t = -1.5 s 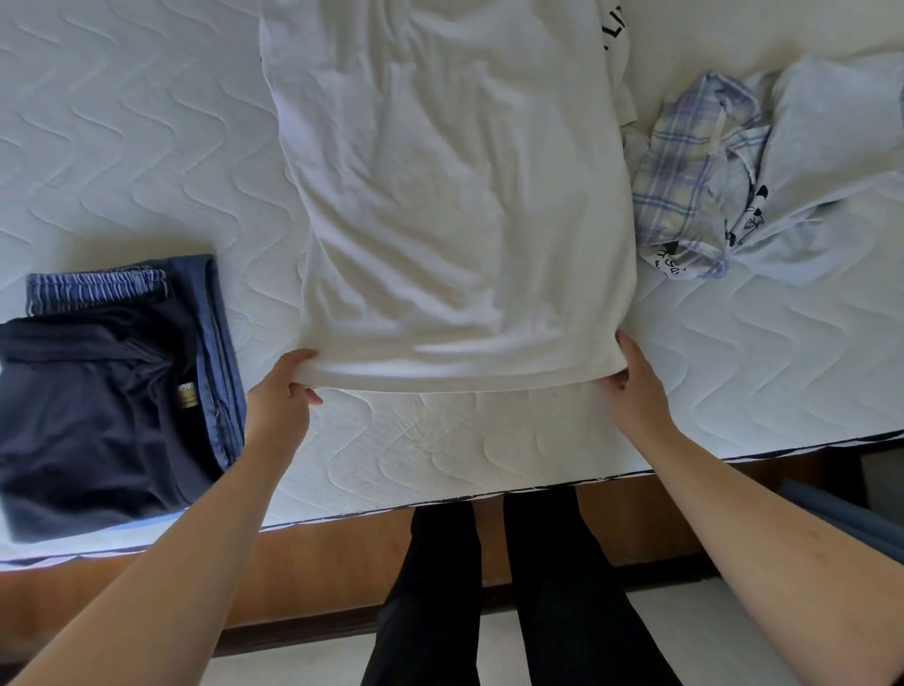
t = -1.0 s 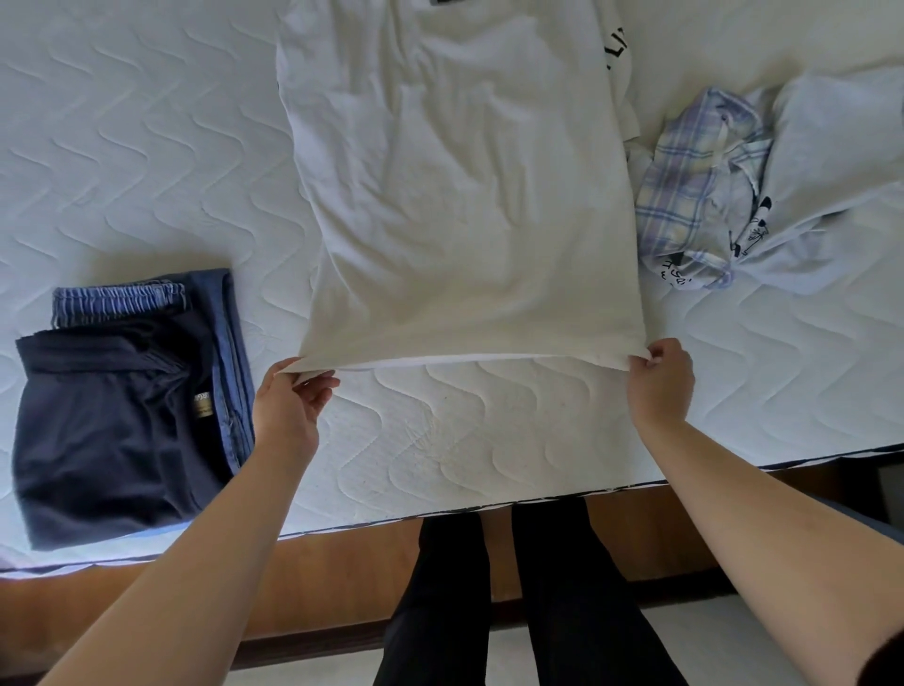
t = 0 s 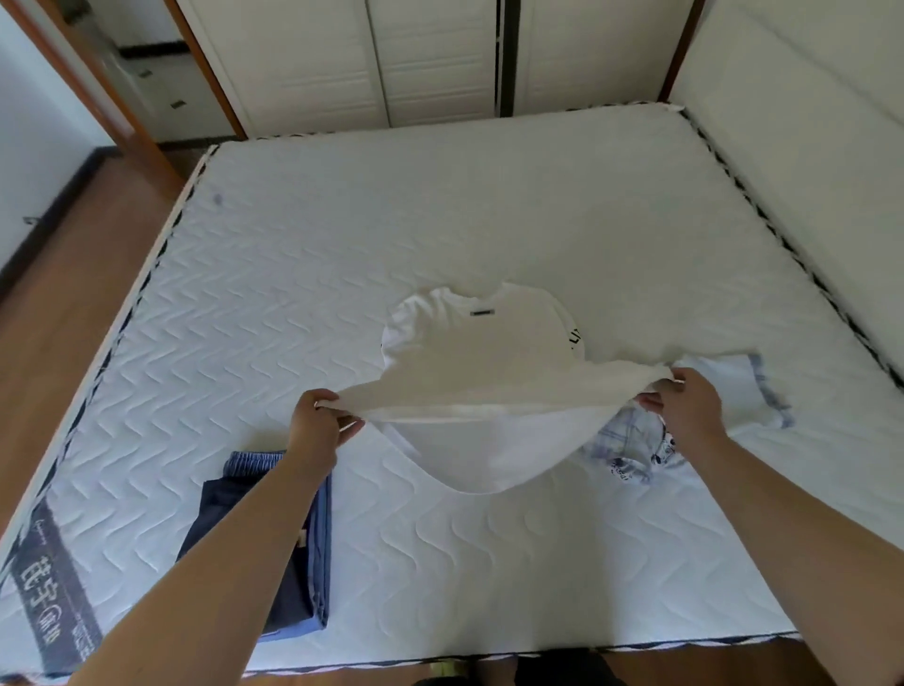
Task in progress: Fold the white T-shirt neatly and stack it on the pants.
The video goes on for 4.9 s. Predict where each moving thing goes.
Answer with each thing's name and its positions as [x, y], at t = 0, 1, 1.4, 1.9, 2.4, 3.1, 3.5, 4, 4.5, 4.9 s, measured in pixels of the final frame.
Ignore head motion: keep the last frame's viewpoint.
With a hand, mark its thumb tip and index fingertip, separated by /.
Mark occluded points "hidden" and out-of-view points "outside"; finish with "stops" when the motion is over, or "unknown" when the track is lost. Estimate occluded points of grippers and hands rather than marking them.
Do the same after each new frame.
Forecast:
white T-shirt with black lettering: [487, 375] [507, 318] [487, 208] [473, 160] [491, 181] [494, 386] [494, 415] [492, 424] [498, 415] [498, 415]
left hand: [329, 424]/[336, 399] [292, 308]/[309, 301] [233, 49]/[246, 27] outside [296, 113]/[294, 114] [342, 503]/[348, 492] [345, 565]/[357, 547] [359, 586]/[365, 576] [428, 554]/[425, 522] [394, 481]/[401, 477]
right hand: [663, 390]/[659, 373] [733, 275]/[709, 272] [774, 31]/[750, 23] outside [713, 121]/[716, 121] [668, 474]/[668, 475] [665, 551]/[657, 542] [653, 563]/[662, 556] [498, 530]/[494, 502] [466, 477]/[471, 472]

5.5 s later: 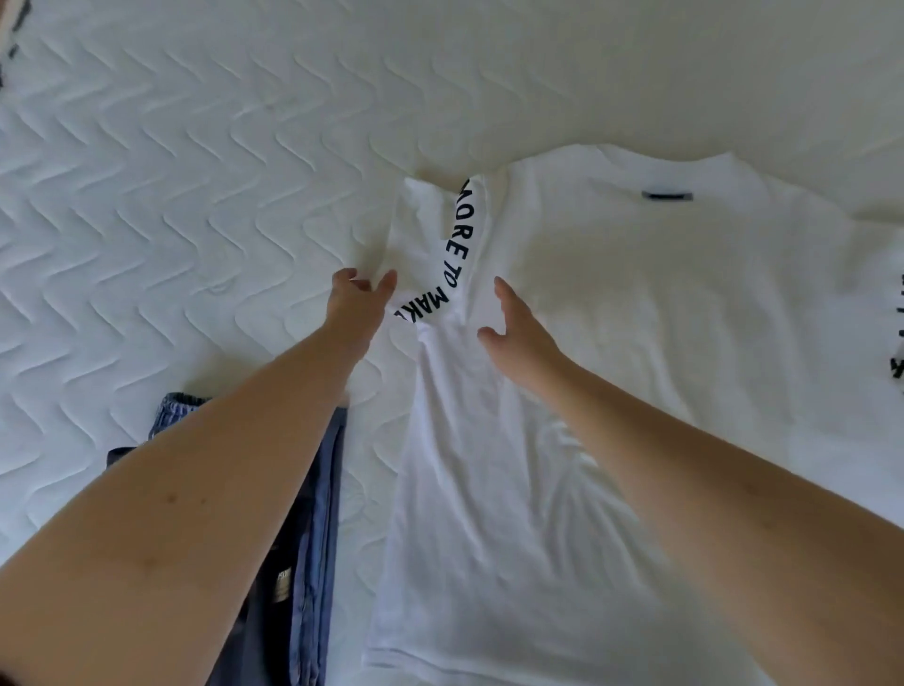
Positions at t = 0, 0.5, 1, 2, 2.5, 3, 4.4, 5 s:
white T-shirt with black lettering: [657, 424] [652, 411] [652, 407] [715, 426] [694, 421] [693, 405] [698, 419] [724, 454]
left hand: [392, 268]/[357, 268] [362, 327]/[356, 337] [375, 233]/[373, 239] [695, 227]/[688, 265] [523, 209]/[550, 171] [508, 175]/[498, 162] [512, 283]/[497, 314] [473, 559]/[457, 546]
right hand: [485, 327]/[498, 277] [453, 286]/[474, 247] [447, 268]/[446, 240] [694, 223]/[642, 246] [653, 290]/[653, 271] [649, 269]/[653, 256] [573, 375]/[567, 378] [531, 439]/[496, 456]

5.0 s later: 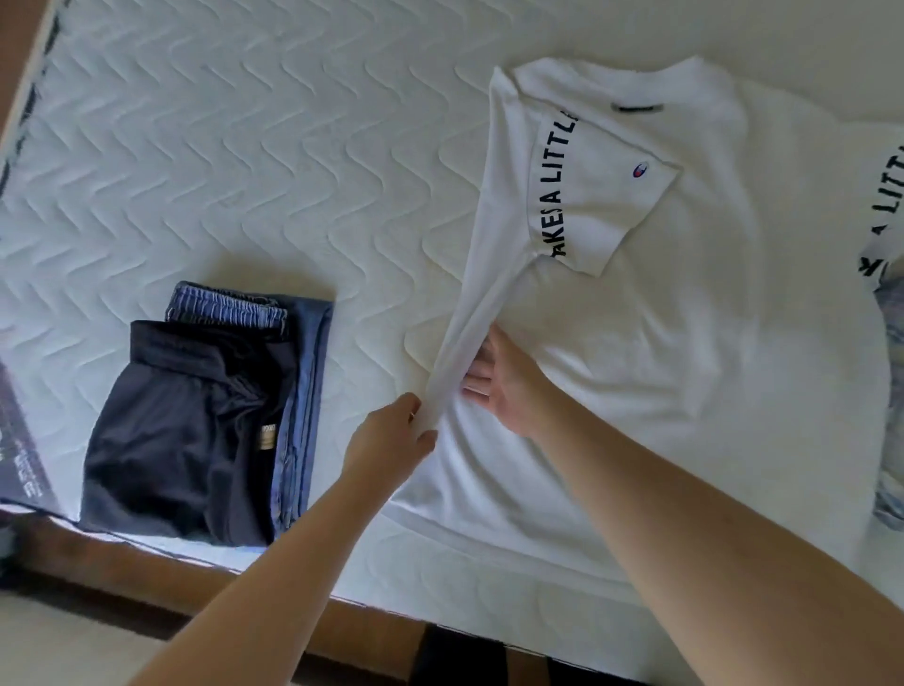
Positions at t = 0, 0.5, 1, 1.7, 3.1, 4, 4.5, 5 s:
white T-shirt with black lettering: [657, 325] [649, 340] [636, 341] [636, 343] [657, 316] [640, 273] [640, 270] [633, 295]
left hand: [431, 430]/[418, 418] [467, 505]/[466, 475] [422, 525]/[439, 475] [454, 496]/[439, 493] [547, 279]/[559, 236] [494, 89]/[509, 96] [522, 94]/[502, 95] [514, 90]/[505, 87]
right hand: [487, 323]/[458, 342] [515, 430]/[504, 432] [493, 493]/[484, 506] [526, 409]/[536, 416] [623, 234]/[645, 210] [582, 195]/[597, 159] [582, 198]/[598, 160] [576, 188]/[589, 159]

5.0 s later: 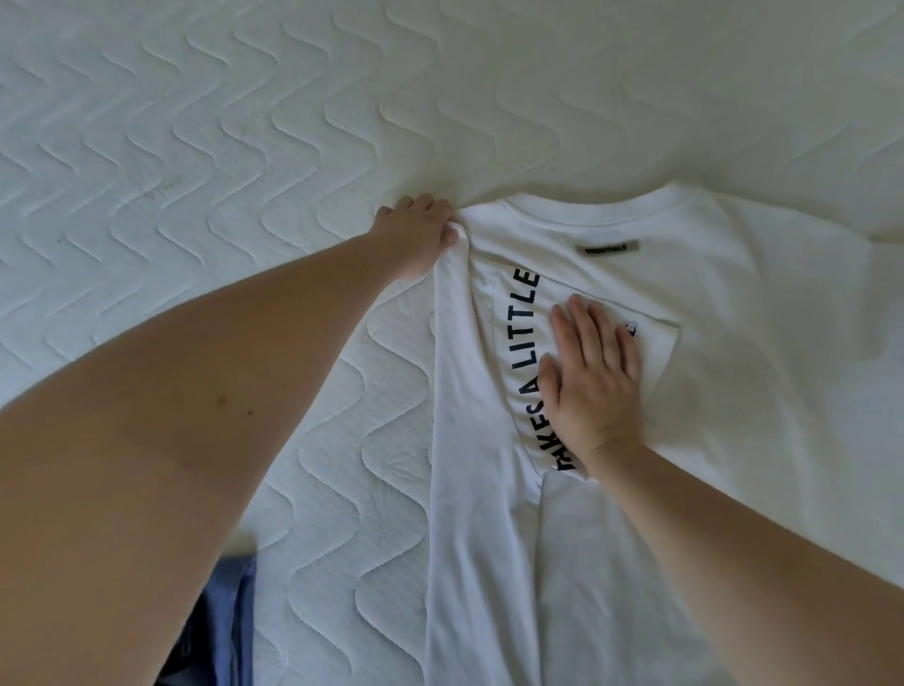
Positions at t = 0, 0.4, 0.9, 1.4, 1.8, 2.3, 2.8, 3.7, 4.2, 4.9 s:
white T-shirt with black lettering: [650, 523] [641, 531] [643, 534] [658, 555] [670, 572] [672, 580] [675, 570] [674, 597] [688, 620] [677, 596]
left hand: [449, 226]/[439, 217] [450, 224]/[439, 214] [450, 222]/[444, 209] [479, 394]/[451, 404] [416, 406]/[415, 407] [417, 428]/[420, 440] [426, 439]/[430, 470] outside outside [622, 677]/[616, 604]
right hand: [547, 355]/[557, 310] [628, 321]/[653, 308] [652, 351]/[679, 330] [675, 396]/[686, 432] [592, 475]/[611, 491] [573, 497]/[571, 488] [530, 528]/[519, 511] outside outside [732, 622]/[766, 557]

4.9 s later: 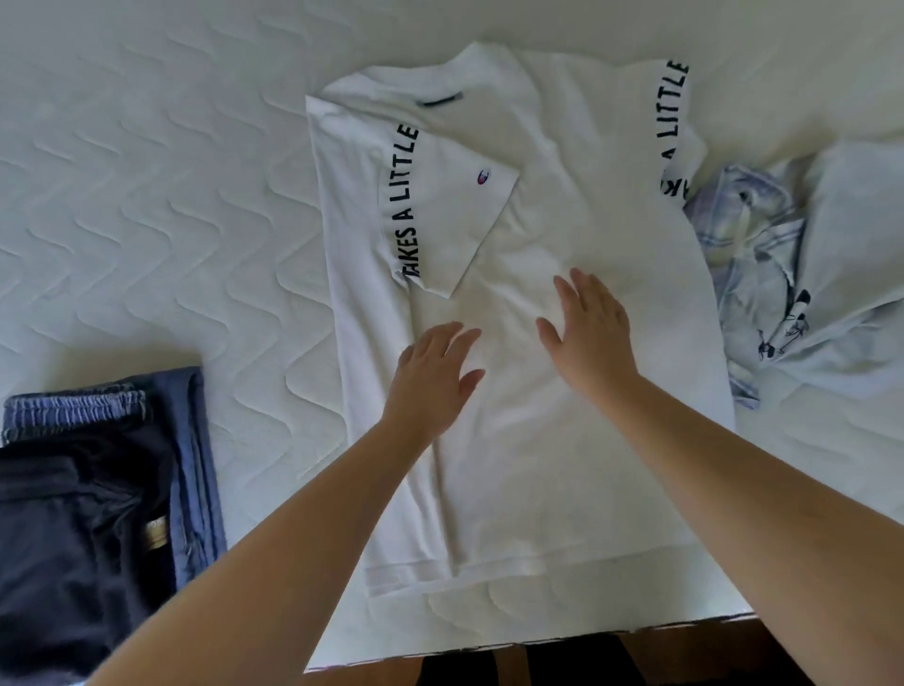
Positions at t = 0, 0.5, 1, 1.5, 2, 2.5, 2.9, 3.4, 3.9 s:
white T-shirt with black lettering: [508, 311] [508, 311] [529, 295] [526, 299] [525, 295] [529, 288] [512, 270] [472, 300] [469, 305]
left hand: [477, 368]/[470, 327] [591, 215]/[594, 184] [683, 104]/[685, 50] [673, 59]/[618, 98] [594, 115]/[595, 128] [594, 103]/[632, 89] [484, 42]/[514, 61] [478, 175]/[424, 137] [410, 200]/[435, 169]
right hand: [543, 317]/[563, 276] [559, 318]/[570, 280] [564, 322]/[569, 278] [564, 325]/[569, 278] [607, 252]/[596, 232] [628, 168]/[637, 168] [561, 166]/[580, 151] [486, 259]/[469, 200] [498, 281]/[487, 256]

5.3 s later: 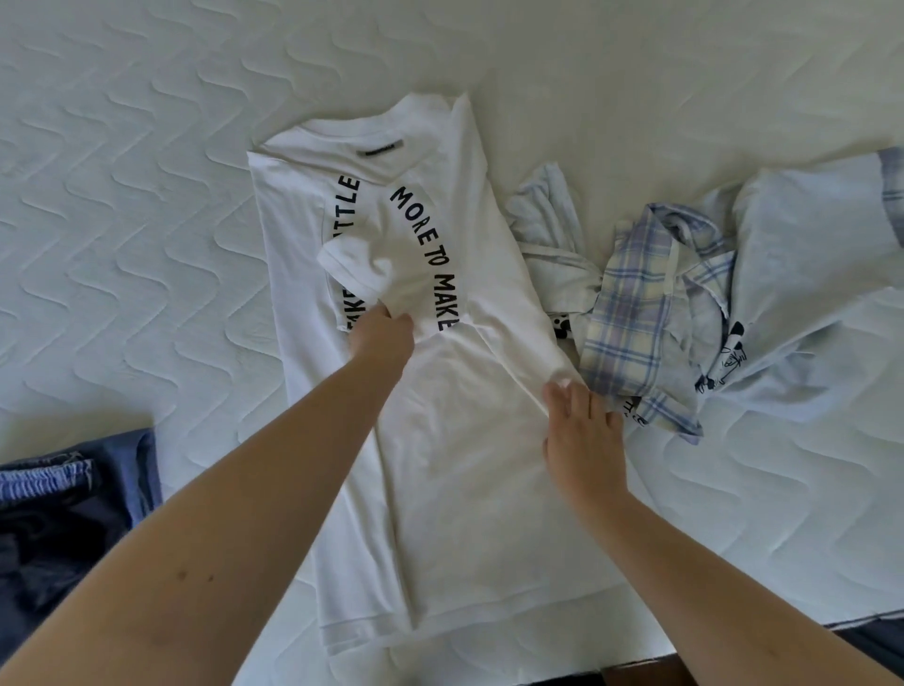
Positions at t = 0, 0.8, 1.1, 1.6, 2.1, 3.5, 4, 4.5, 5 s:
left hand: [401, 318]/[401, 324] [501, 399]/[505, 397] [529, 430]/[523, 430] [524, 519]/[525, 525] [546, 587]/[554, 571] [517, 522]/[509, 525] [497, 431]/[491, 449] [484, 425]/[482, 435] [460, 395]/[462, 411]
right hand: [560, 429]/[558, 388] [573, 508]/[573, 450] [581, 573]/[593, 506] [581, 597]/[620, 536] [573, 590]/[612, 541] [601, 588]/[602, 533] [603, 592]/[604, 550] [601, 580]/[603, 542] [602, 609]/[605, 556]

